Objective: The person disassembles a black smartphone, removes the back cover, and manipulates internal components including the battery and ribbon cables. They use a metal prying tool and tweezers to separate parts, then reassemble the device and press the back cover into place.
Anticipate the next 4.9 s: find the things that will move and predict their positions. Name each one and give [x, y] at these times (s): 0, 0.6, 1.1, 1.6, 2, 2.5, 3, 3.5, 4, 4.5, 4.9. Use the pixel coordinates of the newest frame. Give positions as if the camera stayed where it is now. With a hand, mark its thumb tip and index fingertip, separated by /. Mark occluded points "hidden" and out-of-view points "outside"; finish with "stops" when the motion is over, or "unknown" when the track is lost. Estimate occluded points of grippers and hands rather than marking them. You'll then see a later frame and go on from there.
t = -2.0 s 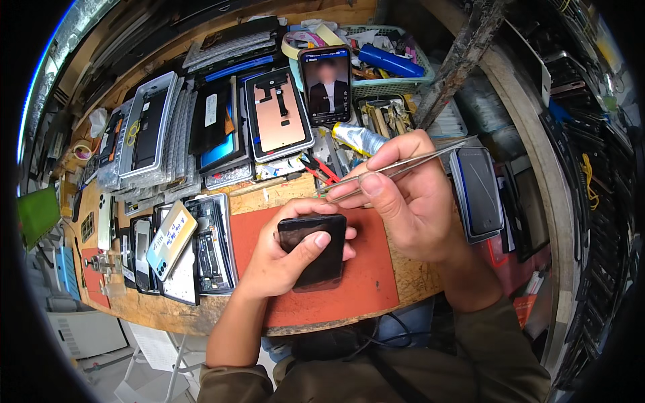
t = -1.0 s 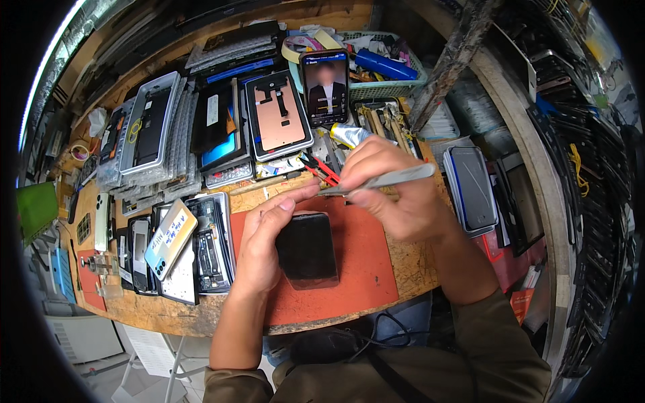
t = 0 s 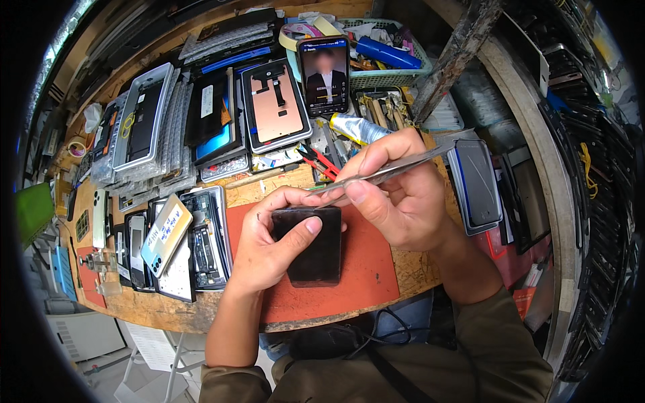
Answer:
black smartphone: [311, 247] [313, 248] [316, 249] [316, 249] [316, 251] [320, 249] [329, 276] [329, 305] [323, 277] [346, 270] [337, 278]
metal tweezers: [383, 171] [387, 180] [396, 177] [396, 196] [426, 183] [372, 204] [373, 228] stops
left hand: [318, 223]/[318, 202] [323, 231]/[323, 206] [322, 236]/[325, 208] [321, 239]/[322, 207] [326, 238]/[321, 208] [351, 254]/[310, 204] [324, 267]/[297, 239] [321, 309]/[307, 285] [279, 277]/[265, 271] [316, 280]/[320, 282] [313, 279]/[306, 283]
right hand: [344, 190]/[353, 166] [345, 203]/[353, 177] [357, 199]/[372, 174] [346, 212]/[363, 193] [375, 192]/[385, 174] [376, 214]/[388, 207] [341, 300]/[344, 286] [344, 323]/[343, 308] [340, 290]/[341, 275] [351, 287]/[365, 250] [358, 273]/[358, 265]

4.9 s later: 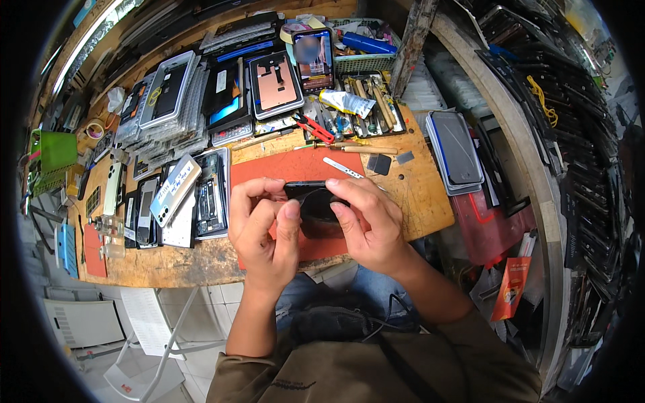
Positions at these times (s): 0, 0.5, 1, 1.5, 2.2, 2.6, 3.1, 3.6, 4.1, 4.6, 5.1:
black smartphone: [316, 204] [319, 203] [320, 203] [322, 209] [325, 220] [327, 223] [330, 220] stops
metal tweezers: [348, 170] [348, 170] [348, 170] [348, 170] [348, 170] [349, 163] [423, 156] [386, 164] [382, 156] stops
left hand: [296, 204]/[291, 211] [302, 208]/[301, 197] [296, 208]/[299, 197] [291, 205]/[296, 198] [294, 212]/[297, 211] [296, 215]/[297, 214] [296, 212]/[299, 211] stops
right hand: [336, 205]/[331, 183] [338, 219]/[328, 208] [336, 221]/[327, 212] [339, 226]/[328, 214] [368, 179]/[372, 160] [376, 181]/[380, 179] [386, 172]/[378, 148] [336, 202]/[342, 185] [336, 186]/[341, 178] [337, 185]/[342, 180] [340, 181]/[343, 177]

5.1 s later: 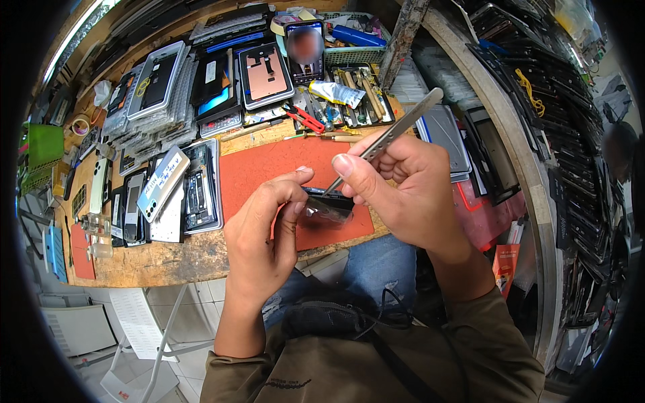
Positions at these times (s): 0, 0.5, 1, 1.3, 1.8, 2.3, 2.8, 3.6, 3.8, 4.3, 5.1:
black smartphone: [326, 206] [327, 206] [329, 206] [329, 205] [330, 203] [329, 202] [327, 199] [322, 197] [323, 198] [327, 201] [318, 191]
metal tweezers: [384, 141] [381, 140] [396, 155] [397, 159] [399, 159] [400, 165] [405, 181] [374, 246] [372, 249] [392, 238] [328, 147]
left hand: [295, 200]/[297, 196] [301, 200]/[299, 193] [301, 197]/[302, 195] [300, 195]/[303, 190] [301, 193]/[301, 189] [301, 191]/[301, 187] [302, 191]/[301, 182] [297, 186]/[301, 174] [303, 187]/[303, 174] [305, 194]/[302, 185] [301, 177]/[295, 154]
right hand: [338, 164]/[340, 162] [341, 154]/[344, 161] [345, 185]/[343, 161] [347, 183]/[350, 171] [345, 180]/[349, 166] [344, 185]/[349, 167] [346, 191]/[356, 177] [328, 222]/[348, 208] [327, 225]/[346, 210] [335, 223]/[356, 202] [348, 171]/[346, 158]

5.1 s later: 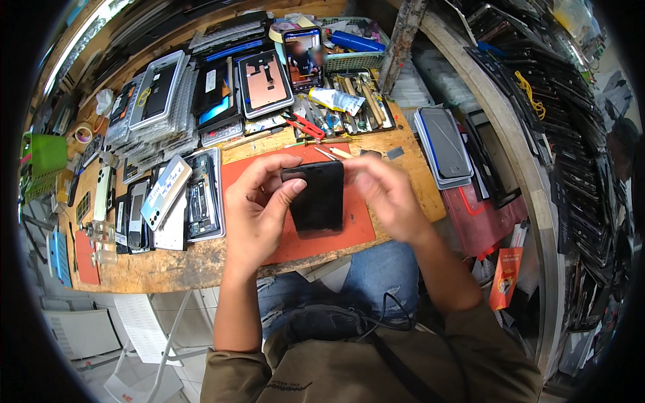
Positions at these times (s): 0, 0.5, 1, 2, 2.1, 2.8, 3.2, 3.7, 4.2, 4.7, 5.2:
black smartphone: [317, 198] [286, 181] [261, 147] [254, 148] [253, 149] [252, 146] [254, 149] [250, 152] [254, 147] [245, 149] [229, 142]
left hand: [301, 185]/[294, 162] [260, 148]/[256, 131] [243, 120]/[233, 106] [234, 124]/[225, 113] [234, 123]/[225, 113] [233, 120]/[222, 112] [234, 126]/[220, 121] [229, 127]/[214, 122] [237, 124]/[228, 116] [231, 125]/[225, 117] [210, 119]/[198, 103]
right hand: [347, 178]/[345, 165] [292, 178]/[289, 169] [284, 133]/[261, 129] [270, 177]/[260, 140] [270, 178]/[260, 142] [270, 174]/[262, 138] [266, 175]/[262, 143] [267, 181]/[258, 150] [265, 182]/[261, 136] [277, 155]/[257, 139] [273, 165]/[259, 149]

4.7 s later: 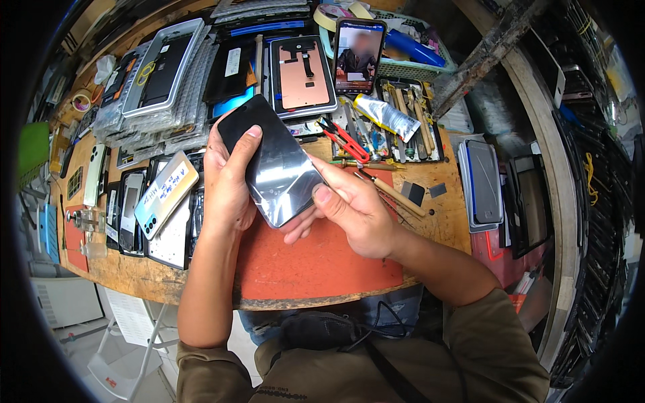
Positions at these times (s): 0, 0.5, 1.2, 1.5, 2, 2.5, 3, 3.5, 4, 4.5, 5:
black smartphone: [271, 162] [253, 153] [265, 160] [265, 161] [266, 163] [269, 158] [275, 161] [273, 158] [270, 157] [268, 166] [268, 157]
left hand: [257, 128]/[247, 112] [231, 121]/[215, 92] [250, 146]/[215, 109] [247, 144]/[220, 114] [246, 146]/[219, 116] [248, 147]/[227, 116] [231, 147]/[238, 116] [255, 144]/[197, 110] [233, 136]/[206, 113] [216, 138]/[211, 174] [232, 125]/[223, 101]
right hand: [316, 185]/[288, 151] [307, 193]/[289, 163] [309, 213]/[294, 192] [310, 212]/[299, 199] [310, 216]/[300, 203] [312, 212]/[304, 201] [315, 204]/[302, 183] [316, 208]/[302, 193] [311, 214]/[299, 202] stops

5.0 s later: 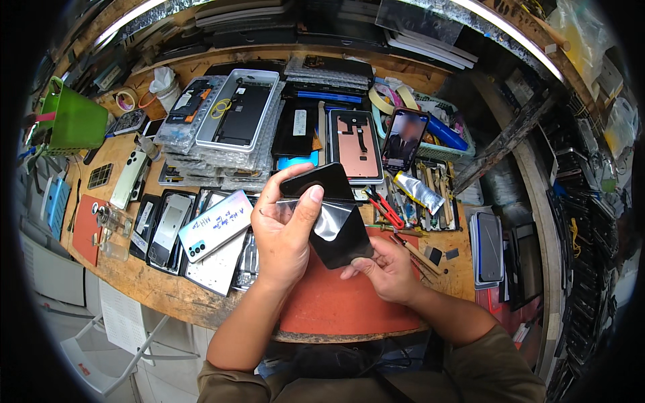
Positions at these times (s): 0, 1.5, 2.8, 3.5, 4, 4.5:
black smartphone: [331, 216] [323, 221] [319, 228] [317, 225] stops
left hand: [317, 187]/[305, 163] [263, 173]/[312, 164] [262, 177]/[303, 165] [268, 178]/[301, 157] [257, 180]/[294, 151] [271, 178]/[301, 154]
right hand: [352, 262]/[345, 254] [345, 261]/[332, 250] [346, 268]/[328, 254] [354, 258]/[327, 268] [348, 273]/[331, 286] [345, 263]/[324, 263]

